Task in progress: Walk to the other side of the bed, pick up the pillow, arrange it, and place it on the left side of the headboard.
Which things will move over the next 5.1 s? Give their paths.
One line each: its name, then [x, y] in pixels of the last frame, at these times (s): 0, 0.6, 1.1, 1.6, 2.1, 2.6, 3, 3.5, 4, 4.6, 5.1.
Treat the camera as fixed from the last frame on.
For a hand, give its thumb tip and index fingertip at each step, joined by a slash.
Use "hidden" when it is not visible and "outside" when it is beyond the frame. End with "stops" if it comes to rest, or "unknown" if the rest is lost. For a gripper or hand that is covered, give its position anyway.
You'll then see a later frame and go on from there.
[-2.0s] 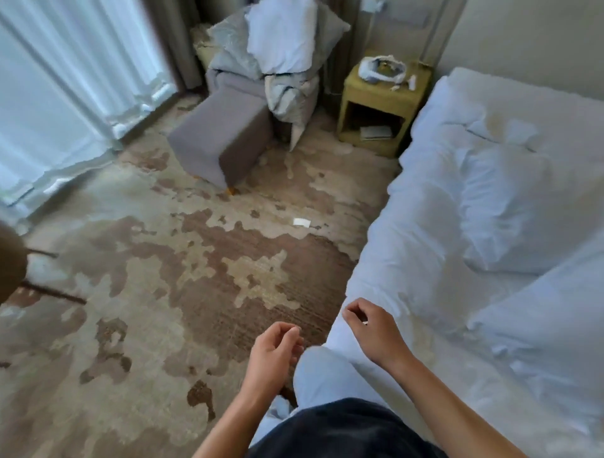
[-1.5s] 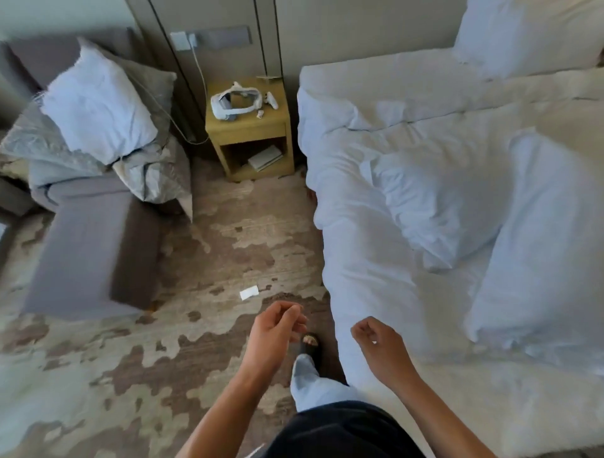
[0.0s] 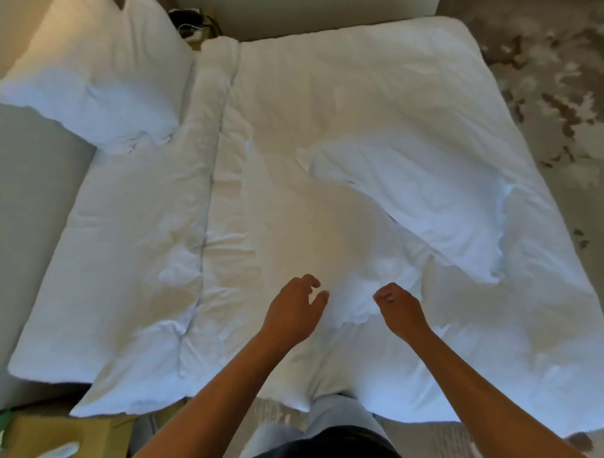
large white pillow: [323, 241] [307, 235] [291, 237] [260, 216] [271, 232] [298, 265] [309, 273] [306, 299] [281, 280] [279, 298] [287, 300]
left hand: [326, 289]/[319, 284] [334, 266]/[329, 245] [305, 275]/[303, 253] [274, 250]/[273, 212] [296, 295]/[288, 241] [310, 274]/[325, 252] [304, 274]/[318, 250] [293, 232]/[292, 232] [252, 196]/[248, 209] [247, 245]/[243, 259] [245, 238]/[246, 244]
right hand: [376, 299]/[378, 301] [387, 240]/[406, 246] [364, 245]/[373, 259] [302, 215]/[315, 217] [284, 224]/[297, 226] [307, 333]/[336, 334] [319, 272]/[345, 276] [334, 293]/[334, 320] [357, 245]/[353, 263] [351, 257]/[352, 257] [352, 234]/[343, 241]

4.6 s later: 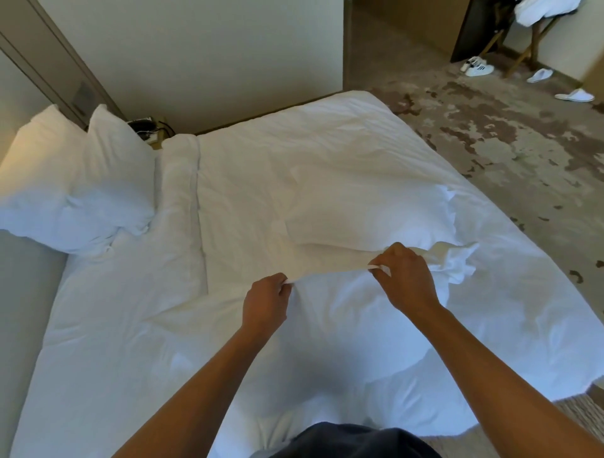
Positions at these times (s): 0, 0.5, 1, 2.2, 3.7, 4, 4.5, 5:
large white pillow: [316, 330] [325, 329] [324, 325] [327, 311] [56, 417] [78, 403] [92, 383] [97, 369]
left hand: [284, 283]/[283, 297] [280, 278]/[280, 285] [262, 294]/[260, 296] [240, 282]/[241, 302] outside [4, 435]/[12, 428] outside/[4, 417] outside/[8, 412]
right hand: [373, 267]/[373, 268] [368, 248]/[362, 255] [368, 259]/[374, 267] [360, 241]/[366, 250] [100, 333]/[108, 332] [130, 331]/[137, 322] [138, 309]/[135, 312] [136, 299]/[133, 303]

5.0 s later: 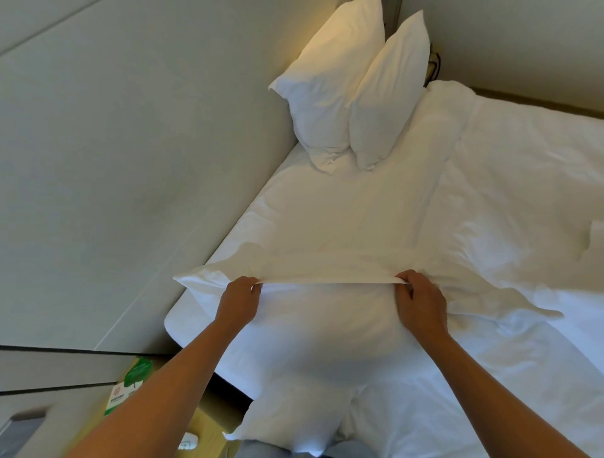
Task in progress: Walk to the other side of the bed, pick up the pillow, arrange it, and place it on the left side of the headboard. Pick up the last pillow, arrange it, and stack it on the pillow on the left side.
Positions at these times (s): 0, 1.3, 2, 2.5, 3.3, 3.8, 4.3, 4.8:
large white pillow: [335, 316] [214, 264] [241, 231] [219, 201] [208, 191] [217, 196] [246, 200] [246, 200]
left hand: [256, 282]/[256, 285] [139, 251]/[148, 265] [182, 224]/[190, 231] [154, 187]/[161, 193] [195, 222]/[181, 201] [202, 231]/[194, 215] [340, 279]/[334, 266] outside
right hand: [403, 283]/[397, 283] [287, 173]/[287, 176] [283, 141]/[283, 143] [239, 102]/[243, 104] [229, 209]/[243, 188] [229, 214]/[240, 195] [396, 303]/[409, 291] outside

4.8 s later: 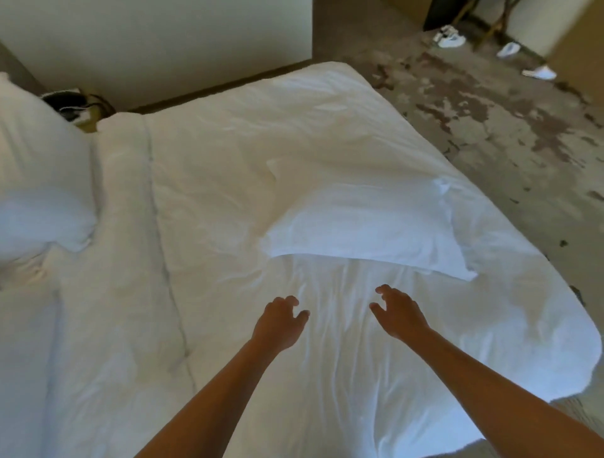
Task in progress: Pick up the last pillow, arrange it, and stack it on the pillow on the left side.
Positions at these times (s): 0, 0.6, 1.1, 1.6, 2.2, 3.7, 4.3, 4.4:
smaller white pillow: [363, 217] [363, 217] [359, 221] [363, 221] [362, 249] [186, 442] outside outside
left hand: [306, 312]/[295, 304] [329, 208]/[318, 190] [326, 225]/[313, 214] [315, 231]/[308, 224] [340, 226]/[331, 212] outside outside outside
right hand: [371, 305]/[379, 294] [367, 203]/[373, 191] [347, 175]/[357, 170] [344, 196]/[356, 190] [345, 254]/[358, 240] [189, 376]/[252, 347] [100, 422]/[120, 418] [110, 421]/[124, 416]

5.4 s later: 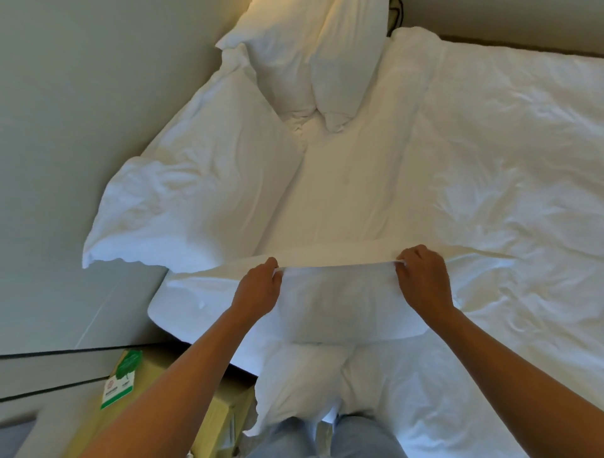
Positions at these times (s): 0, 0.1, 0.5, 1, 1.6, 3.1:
smaller white pillow: [340, 293] [344, 290] [345, 291] [302, 265] [290, 232] [273, 196]
left hand: [277, 269]/[272, 276] [282, 267]/[276, 273] [265, 258]/[266, 271] [215, 263]/[219, 282] [228, 237]/[237, 250] [222, 196]/[228, 205]
right hand: [406, 264]/[407, 266] [410, 259]/[409, 262] [404, 233]/[400, 241] [352, 165]/[348, 168] [317, 125]/[321, 129] [281, 142]/[286, 123]

